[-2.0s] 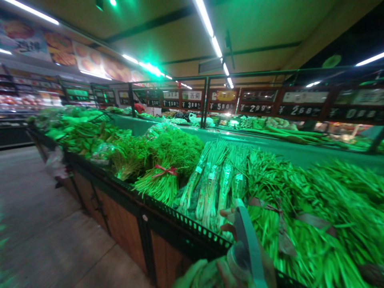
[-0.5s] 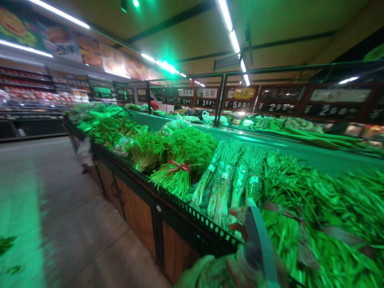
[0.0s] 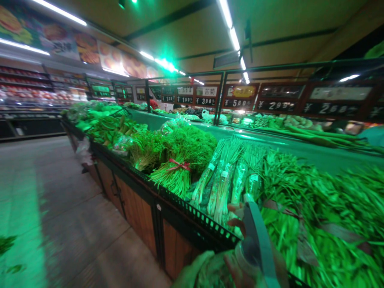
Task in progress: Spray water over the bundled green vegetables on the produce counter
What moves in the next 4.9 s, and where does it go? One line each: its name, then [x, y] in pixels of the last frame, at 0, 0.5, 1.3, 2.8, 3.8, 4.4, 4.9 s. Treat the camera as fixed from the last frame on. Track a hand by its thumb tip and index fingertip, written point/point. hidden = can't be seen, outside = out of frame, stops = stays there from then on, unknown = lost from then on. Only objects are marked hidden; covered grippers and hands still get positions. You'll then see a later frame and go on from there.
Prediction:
clear plastic spray bottle: [235, 254] [228, 247] [220, 222] [215, 188] [200, 182] [181, 184] [178, 182]

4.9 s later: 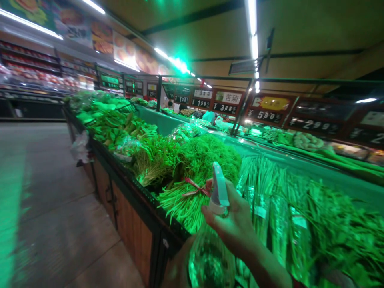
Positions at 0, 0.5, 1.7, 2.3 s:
clear plastic spray bottle: [214, 238] [231, 248] outside outside
left hand: outside/[199, 239] [216, 277]/[216, 249] outside outside
right hand: [205, 205]/[207, 181] [226, 214]/[230, 191] [309, 287]/[328, 248] outside/[365, 274]

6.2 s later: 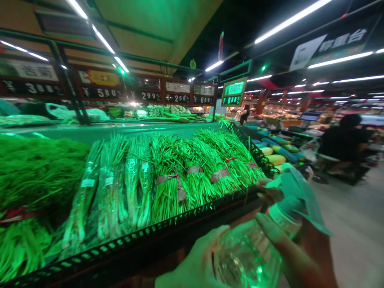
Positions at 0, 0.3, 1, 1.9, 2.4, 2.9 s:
clear plastic spray bottle: [261, 244] [266, 247] [242, 238] [230, 230] [198, 192] [189, 197]
left hand: outside/[241, 238] outside/[234, 229] outside/[240, 238] [230, 259]/[231, 242] unknown
right hand: [259, 211]/[265, 192] [268, 211]/[272, 194] [239, 207]/[244, 192] [220, 217]/[220, 181] [190, 193]/[195, 160] [211, 153]/[216, 146]

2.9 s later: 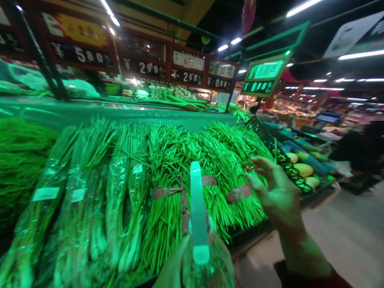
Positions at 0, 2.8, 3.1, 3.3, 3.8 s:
clear plastic spray bottle: [203, 244] [233, 240] [228, 238] [225, 233] [243, 221]
left hand: [202, 265]/[204, 244] [263, 276]/[226, 232] outside/[228, 232] outside/[227, 232] [277, 267]/[246, 221]
right hand: [246, 174]/[252, 160] [235, 154]/[238, 149] [236, 153]/[240, 148] [245, 152]/[247, 146] [271, 179]/[266, 169]

